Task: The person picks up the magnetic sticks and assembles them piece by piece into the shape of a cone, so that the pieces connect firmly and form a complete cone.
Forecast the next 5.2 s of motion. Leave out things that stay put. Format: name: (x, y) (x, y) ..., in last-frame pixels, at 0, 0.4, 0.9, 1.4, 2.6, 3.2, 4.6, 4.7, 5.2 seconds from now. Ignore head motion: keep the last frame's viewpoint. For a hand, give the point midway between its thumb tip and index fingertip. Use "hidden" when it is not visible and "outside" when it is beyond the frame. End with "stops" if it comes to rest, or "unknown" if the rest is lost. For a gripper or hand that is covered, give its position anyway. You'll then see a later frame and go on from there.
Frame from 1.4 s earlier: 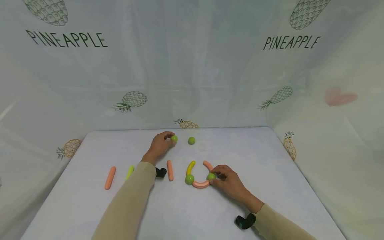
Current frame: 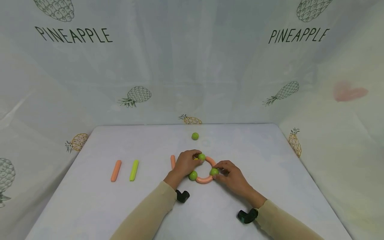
left hand: (204, 159) (204, 158) (205, 160) (203, 159) (181, 157) (175, 165) (169, 165) (169, 166) (169, 161)
right hand: (214, 175) (216, 165) (211, 165) (213, 161) (218, 169) (218, 166) stops

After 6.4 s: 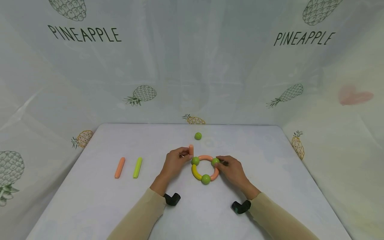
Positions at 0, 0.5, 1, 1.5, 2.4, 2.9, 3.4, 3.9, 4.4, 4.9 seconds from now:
green magnetic ball: (196, 161) (196, 161) (197, 162) (196, 161) (197, 160) (196, 159) (201, 156) (202, 156) stops
straight orange magnetic stick: (191, 151) (194, 152) (196, 152) (196, 152) (196, 151) (197, 150) (202, 146) (203, 147) stops
straight lime green magnetic stick: (137, 167) (137, 167) (137, 167) (137, 167) (137, 167) (137, 167) (137, 167) (138, 166) (144, 167) (147, 165)
left hand: (192, 154) (196, 156) (197, 158) (197, 157) (194, 157) (171, 157) (141, 162) (137, 170) (139, 171) (143, 169)
right hand: (218, 163) (218, 163) (218, 164) (217, 163) (217, 166) (217, 167) (218, 171) (215, 172) stops

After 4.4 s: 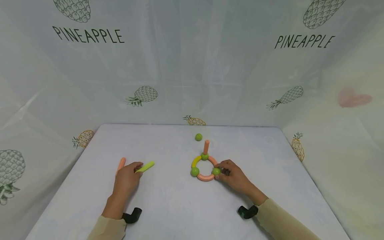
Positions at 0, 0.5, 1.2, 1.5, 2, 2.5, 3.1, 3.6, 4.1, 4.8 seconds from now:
straight lime green magnetic stick: (145, 167) (148, 166) (149, 161) (151, 159) (158, 156) (171, 155) (191, 155) (196, 157) stops
left hand: (140, 171) (144, 169) (145, 165) (148, 163) (157, 160) (171, 159) (191, 159) (196, 161) stops
right hand: (216, 175) (216, 175) (215, 176) (215, 177) (214, 178) (214, 178) (214, 178) (214, 179) (212, 179) (210, 181)

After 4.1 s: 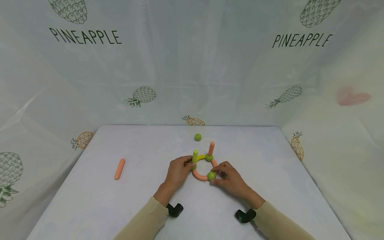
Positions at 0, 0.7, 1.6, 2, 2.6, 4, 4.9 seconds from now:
straight lime green magnetic stick: (195, 157) (195, 156) (194, 155) (193, 155) (194, 149) stops
straight orange magnetic stick: (119, 169) (119, 169) (119, 169) (119, 169) (119, 169) (121, 166) (123, 163)
left hand: (195, 162) (194, 164) (193, 163) (191, 162) (171, 161) (115, 169) (120, 166)
right hand: (212, 179) (210, 181) (214, 158) (213, 160) (213, 164) stops

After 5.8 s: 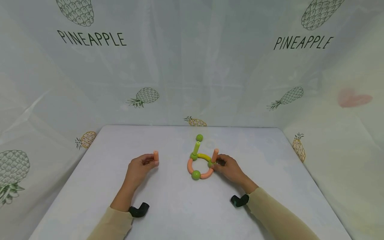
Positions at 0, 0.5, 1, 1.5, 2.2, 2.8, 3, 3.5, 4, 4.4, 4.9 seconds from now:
green magnetic ball: (211, 164) (211, 164) (211, 164) (210, 164) (210, 163) (211, 164) (211, 166) (209, 171) stops
straight orange magnetic stick: (215, 155) (215, 156) (215, 156) (215, 155) (213, 154) (214, 156) (214, 158) (213, 163) stops
straight orange magnetic stick: (156, 158) (182, 161) (195, 164) (197, 166) (201, 169) (200, 168) (198, 166) (192, 165) stops
left hand: (156, 161) (183, 165) (197, 167) (199, 170) (202, 177) (200, 175) (198, 174) (193, 172) stops
right hand: (213, 164) (213, 165) (213, 165) (213, 165) (212, 164) (213, 166) (212, 167) (211, 172) (215, 167) (211, 142) (202, 136)

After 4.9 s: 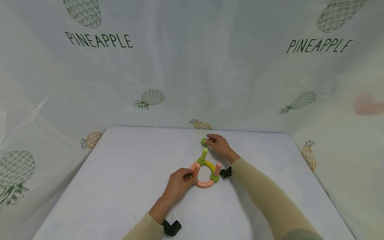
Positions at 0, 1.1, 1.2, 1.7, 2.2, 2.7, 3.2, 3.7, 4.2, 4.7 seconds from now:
green magnetic ball: (205, 141) (212, 139) (213, 140) (212, 142) (208, 147) (203, 156) stops
left hand: (197, 179) (197, 179) (197, 179) (197, 179) (197, 178) (198, 176) (198, 176) (198, 176) (201, 160) (206, 159)
right hand: (207, 139) (213, 140) (214, 140) (212, 143) (207, 148) (203, 157) (203, 159) (203, 159) (219, 163) (215, 169)

